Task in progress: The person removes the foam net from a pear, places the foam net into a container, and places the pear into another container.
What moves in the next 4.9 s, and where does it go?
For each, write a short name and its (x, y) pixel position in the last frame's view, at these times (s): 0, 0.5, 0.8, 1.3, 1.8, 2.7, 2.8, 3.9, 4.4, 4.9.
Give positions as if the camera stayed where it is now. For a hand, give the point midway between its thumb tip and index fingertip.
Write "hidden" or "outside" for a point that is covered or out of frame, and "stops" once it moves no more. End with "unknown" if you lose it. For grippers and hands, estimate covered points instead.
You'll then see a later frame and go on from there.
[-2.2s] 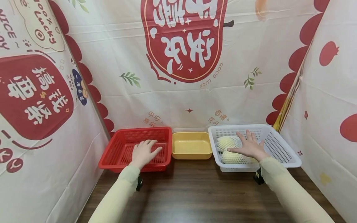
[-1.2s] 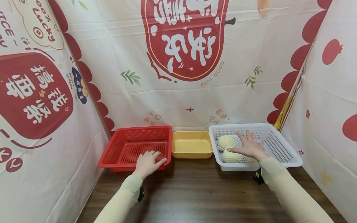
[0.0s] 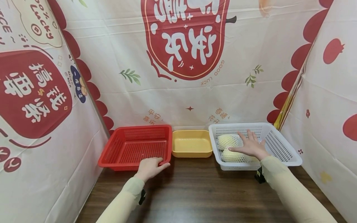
right hand: (240, 140) (244, 141) (251, 144) (257, 147) (256, 148) (258, 154) (259, 154) (263, 152) (263, 150) (263, 149)

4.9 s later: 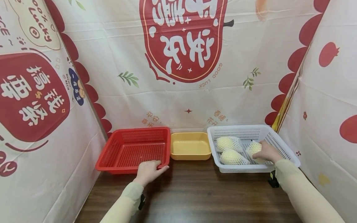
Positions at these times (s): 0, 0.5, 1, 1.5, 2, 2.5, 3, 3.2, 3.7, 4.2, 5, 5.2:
yellow pear: (255, 150) (255, 147) (253, 145) (248, 144) (240, 143) (229, 146) (223, 150) (218, 152) (209, 156) (202, 161) (197, 178) (196, 181)
white foam net: (254, 151) (253, 148) (251, 146) (247, 144) (239, 144) (227, 146) (222, 150) (217, 153) (208, 156) (201, 162) (196, 178) (195, 181)
right hand: (261, 151) (260, 148) (257, 145) (252, 144) (244, 144) (234, 146) (227, 150) (224, 152) (215, 155) (209, 161) (203, 178) (202, 181)

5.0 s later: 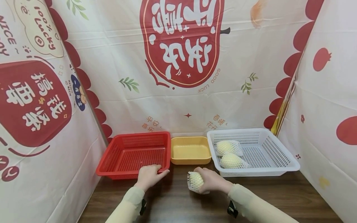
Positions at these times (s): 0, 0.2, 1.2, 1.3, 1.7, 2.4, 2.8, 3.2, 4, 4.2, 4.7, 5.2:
yellow pear: (197, 181) (196, 185) (195, 188) (195, 188) (195, 189) (196, 189) (196, 189) (196, 189) (198, 188) stops
white foam net: (196, 182) (195, 185) (194, 189) (194, 189) (194, 189) (195, 189) (195, 189) (196, 189) (199, 189) stops
left hand: (171, 170) (171, 169) (171, 171) (171, 170) (175, 165) (191, 186) (196, 188) (199, 188) (203, 189) stops
right hand: (203, 181) (203, 185) (201, 189) (201, 189) (201, 189) (202, 189) (202, 189) (202, 189) (204, 188) (204, 188) (205, 189) (206, 190)

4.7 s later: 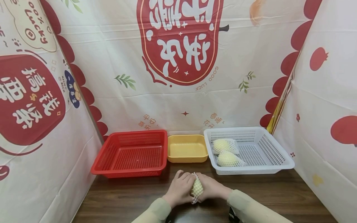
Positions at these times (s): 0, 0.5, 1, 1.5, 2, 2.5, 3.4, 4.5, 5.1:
yellow pear: (196, 187) (196, 186) (195, 186) (195, 186) (194, 186) (194, 186) (194, 185) (191, 184) (186, 182)
left hand: (202, 189) (200, 188) (199, 187) (199, 188) (200, 187) (201, 187) (201, 186) (196, 184) (190, 182)
right hand: (202, 187) (203, 188) (204, 188) (205, 188) (201, 187) (203, 188) (205, 187) (208, 188) (212, 184)

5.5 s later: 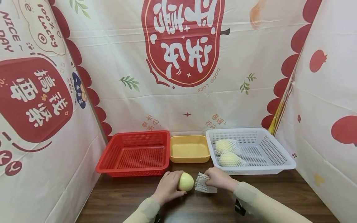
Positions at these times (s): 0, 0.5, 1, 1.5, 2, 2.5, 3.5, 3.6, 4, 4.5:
white foam net: (205, 183) (204, 177) (203, 166) (201, 151) (197, 146) (194, 150) stops
right hand: (214, 182) (213, 176) (212, 164) (211, 150) (207, 147) (204, 149) (202, 152) (202, 153) (201, 149) (201, 153)

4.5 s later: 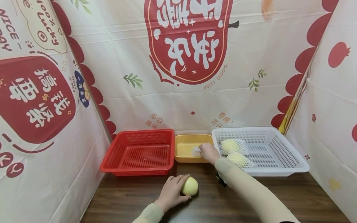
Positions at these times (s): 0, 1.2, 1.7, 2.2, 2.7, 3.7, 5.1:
right hand: (207, 153) (207, 151) (207, 149) (206, 154) (205, 154) (207, 150) (231, 169)

